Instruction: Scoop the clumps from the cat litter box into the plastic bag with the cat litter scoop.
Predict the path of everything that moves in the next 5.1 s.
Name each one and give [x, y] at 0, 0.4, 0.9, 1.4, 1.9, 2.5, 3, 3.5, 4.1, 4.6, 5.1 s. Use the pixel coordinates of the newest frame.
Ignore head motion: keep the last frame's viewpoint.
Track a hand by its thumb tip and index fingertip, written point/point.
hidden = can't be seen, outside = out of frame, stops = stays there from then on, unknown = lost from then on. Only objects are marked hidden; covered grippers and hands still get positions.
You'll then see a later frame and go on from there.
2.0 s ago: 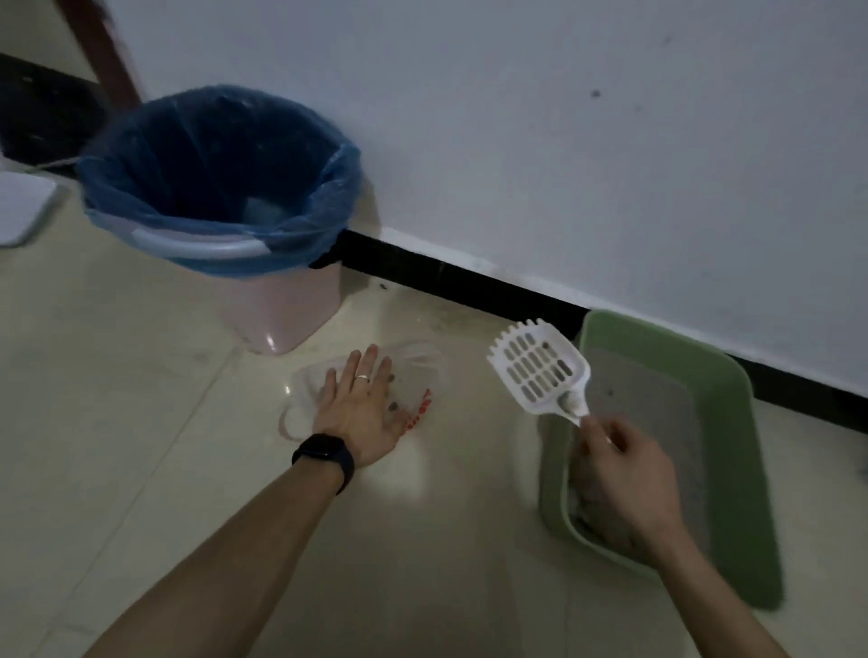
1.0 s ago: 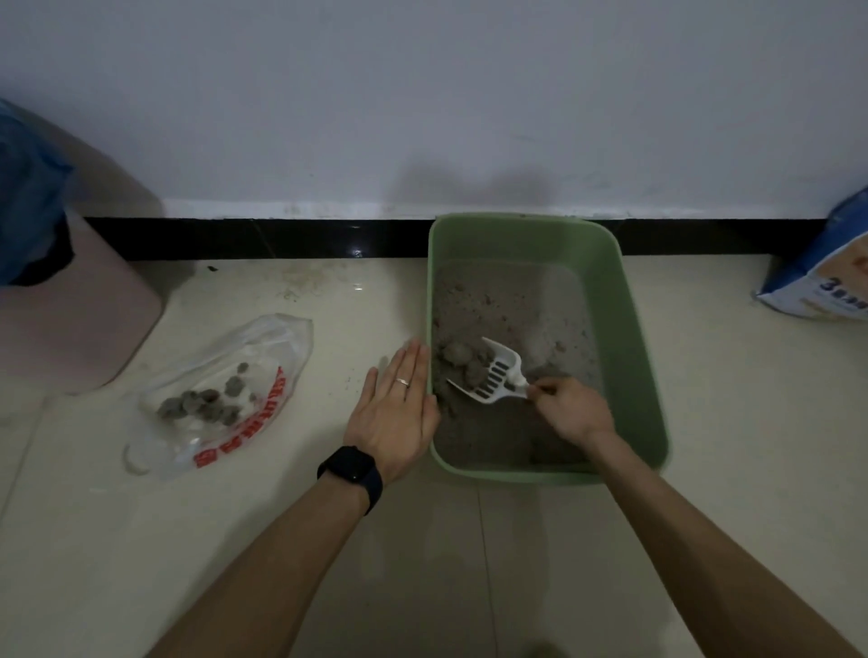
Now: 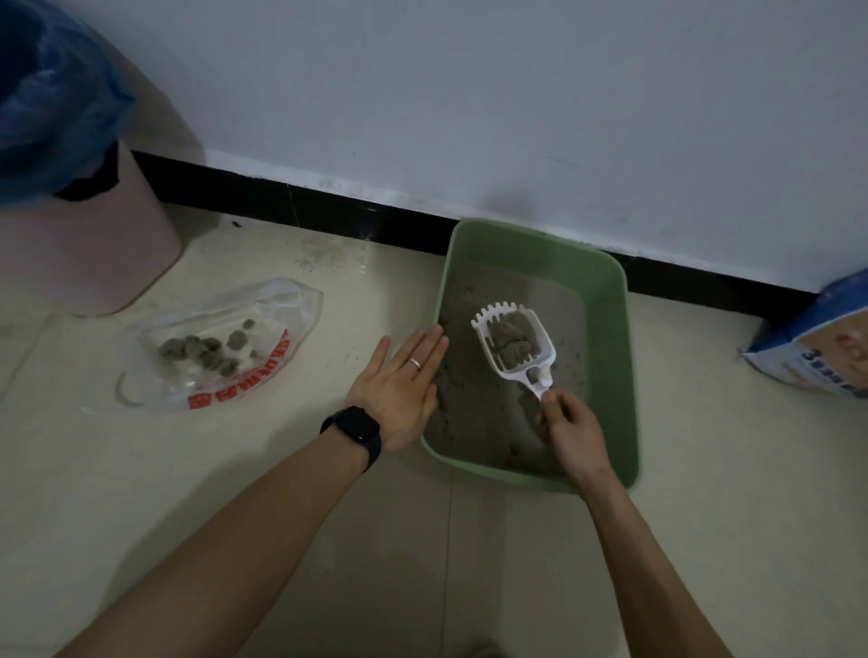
white slotted litter scoop: [521, 351] [537, 353] [534, 359] [497, 314] [273, 320] [201, 307] [267, 266] [599, 384] [542, 362] [483, 307] [518, 338]
left hand: [434, 380]/[441, 330] [433, 379]/[438, 328] [435, 381]/[439, 330] [330, 323]/[323, 274] [166, 369]/[141, 327] [192, 404]/[119, 339] [200, 368]/[147, 314] [428, 361]/[416, 312] [427, 368]/[423, 318] stops
right hand: [546, 396]/[542, 419] [559, 402]/[552, 424] [558, 406]/[548, 425] [530, 363]/[521, 387] [320, 340]/[314, 359] [263, 331]/[248, 306] [315, 294]/[321, 309] [646, 404]/[647, 422] [585, 357]/[600, 379] [510, 319]/[512, 321] [541, 362]/[550, 363]

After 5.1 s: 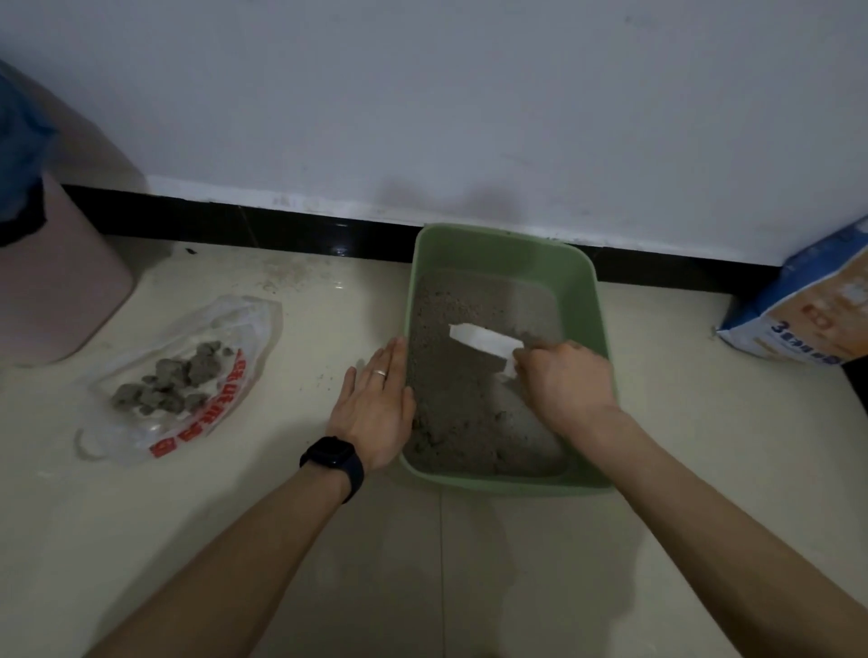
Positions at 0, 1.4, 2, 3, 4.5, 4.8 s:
white slotted litter scoop: [491, 343] [465, 424] [457, 398] [488, 372] [165, 344] [188, 334]
left hand: [404, 382]/[394, 333] [403, 380]/[396, 334] [402, 380]/[397, 338] [409, 384]/[402, 336] [147, 439]/[73, 380] [151, 435]/[80, 377]
right hand: [517, 366]/[526, 366] [503, 429]/[492, 427] [504, 419]/[490, 414] [526, 404]/[515, 404] [251, 359]/[223, 338] [268, 357]/[241, 341]

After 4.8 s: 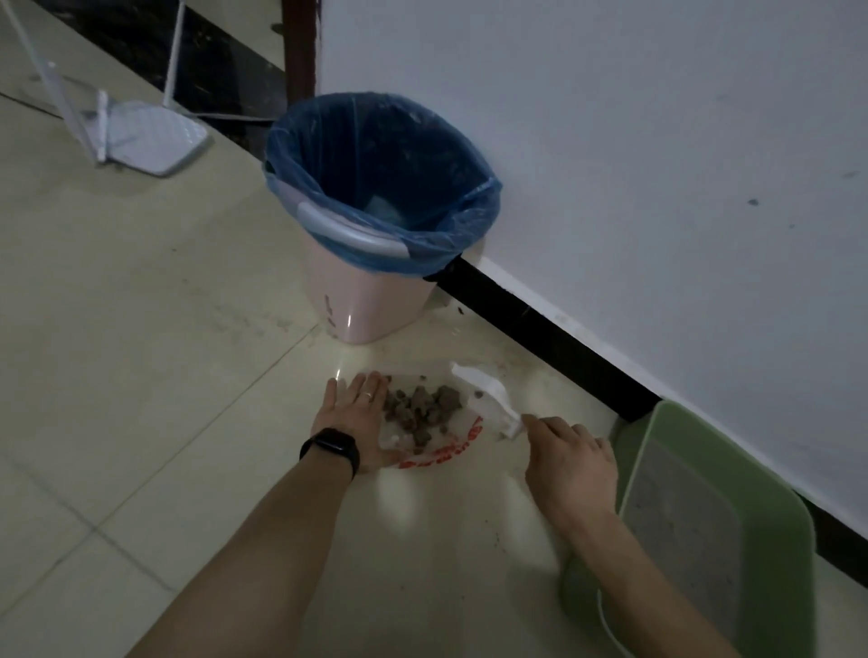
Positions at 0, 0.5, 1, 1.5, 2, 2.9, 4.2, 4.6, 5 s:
white slotted litter scoop: [491, 396] [727, 533] outside [640, 624] [636, 622] [649, 582] [655, 524] [657, 536] [669, 557]
left hand: [408, 447]/[382, 373] [517, 451]/[519, 396] [620, 543]/[623, 492] [625, 546]/[627, 497] [621, 544]/[624, 497] [619, 540]/[625, 496] [616, 540]/[626, 495] [616, 541]/[626, 495] [622, 544]/[630, 496]
right hand: [545, 451]/[527, 425] [755, 600]/[748, 595] outside [683, 655]/outside [678, 650]/outside [693, 632]/[691, 636] [701, 561]/[684, 563] [692, 577]/[682, 581] [717, 610]/[698, 604]

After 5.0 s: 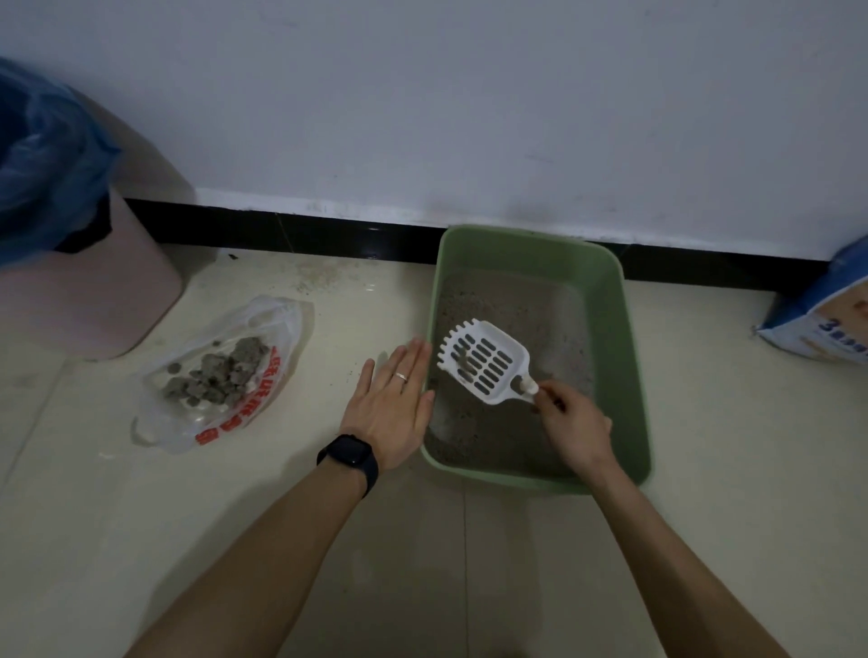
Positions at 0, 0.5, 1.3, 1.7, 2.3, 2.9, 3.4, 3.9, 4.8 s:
white slotted litter scoop: [492, 368] [492, 347] [221, 348] [232, 327] [460, 339] [231, 364] [231, 355] [229, 342] [522, 389]
left hand: [426, 386]/[422, 339] [366, 353]/[356, 304] [192, 420]/[143, 370] [200, 417]/[151, 366] [310, 369]/[292, 315] [184, 418]/[135, 373] [194, 392]/[174, 336] [188, 389]/[173, 334] [420, 393]/[417, 349]
right hand: [540, 388]/[529, 391] [541, 373]/[527, 385] [297, 354]/[271, 342] [308, 336]/[280, 317] [497, 379]/[489, 374] [311, 375]/[286, 358] [329, 375]/[292, 349] [313, 361]/[282, 341] [564, 394]/[563, 398]

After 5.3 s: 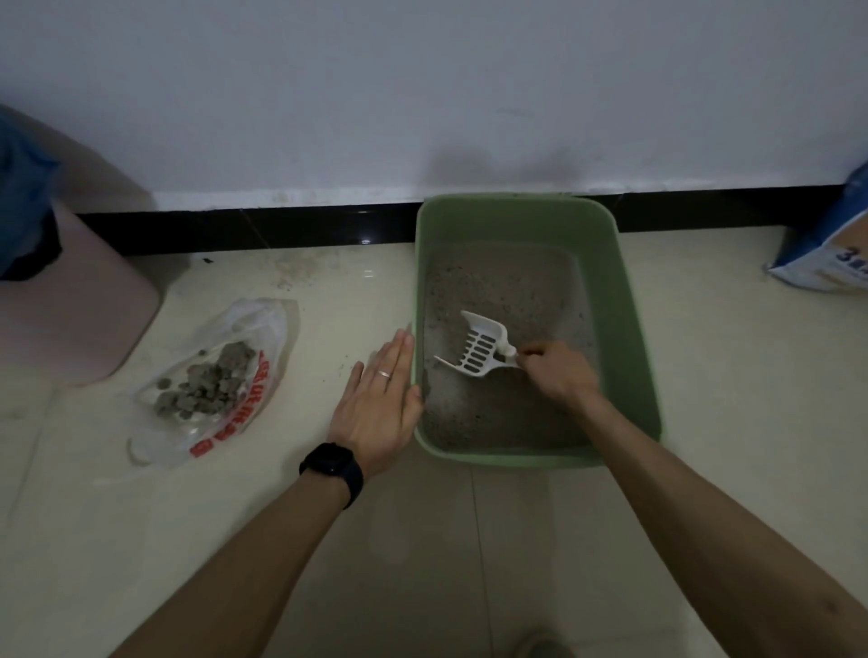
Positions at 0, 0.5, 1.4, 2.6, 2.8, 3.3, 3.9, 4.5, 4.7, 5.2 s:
white slotted litter scoop: [486, 347] [483, 337] [519, 334] [196, 363] [202, 384] [189, 388] [554, 383] [486, 419] [475, 411] [461, 332]
left hand: [412, 387]/[407, 338] [412, 386]/[406, 334] [415, 383]/[414, 324] [154, 443]/[109, 400] [161, 443]/[114, 397] [194, 420]/[160, 357] [395, 375]/[376, 321] [417, 381]/[403, 331] stops
right hand: [522, 356]/[510, 353] [519, 350]/[505, 347] [567, 365]/[557, 358] [283, 373]/[248, 357] [301, 391]/[256, 376] [278, 391]/[242, 379] [600, 388]/[607, 413] [522, 426]/[541, 449] [503, 416]/[506, 438] [462, 322]/[454, 360]

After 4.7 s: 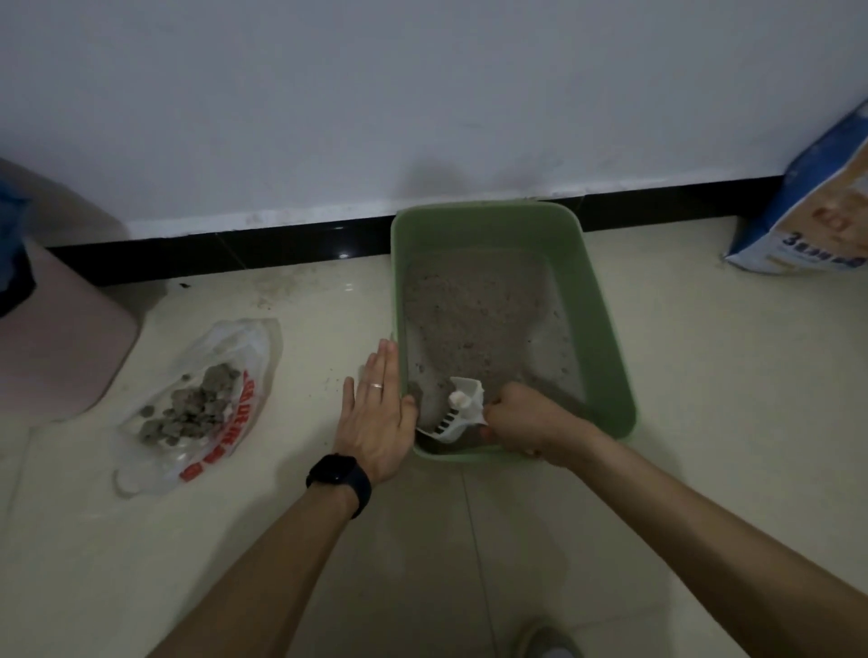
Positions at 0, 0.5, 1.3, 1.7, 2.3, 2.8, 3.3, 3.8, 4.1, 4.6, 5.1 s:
white slotted litter scoop: [460, 411] [441, 336] [474, 276] [483, 300] [486, 308] [258, 309] [187, 395] [261, 316] [519, 338] [519, 392] [439, 323]
left hand: [404, 393]/[385, 342] [402, 393]/[386, 341] [404, 389]/[385, 337] [405, 392]/[388, 339] [399, 401]/[385, 348] [149, 443]/[99, 399] [156, 466]/[101, 429] [180, 411]/[139, 372] [324, 365]/[297, 318] [409, 379]/[381, 321] [407, 378]/[382, 321]
right hand: [487, 414]/[491, 434] [441, 326]/[436, 363] [490, 321]/[478, 343] [506, 341]/[492, 364] [515, 355]/[504, 380] [305, 341]/[301, 370] [264, 401]/[232, 373] [311, 352]/[298, 361] [558, 369]/[555, 388] [531, 391]/[559, 438] [445, 347]/[435, 360]

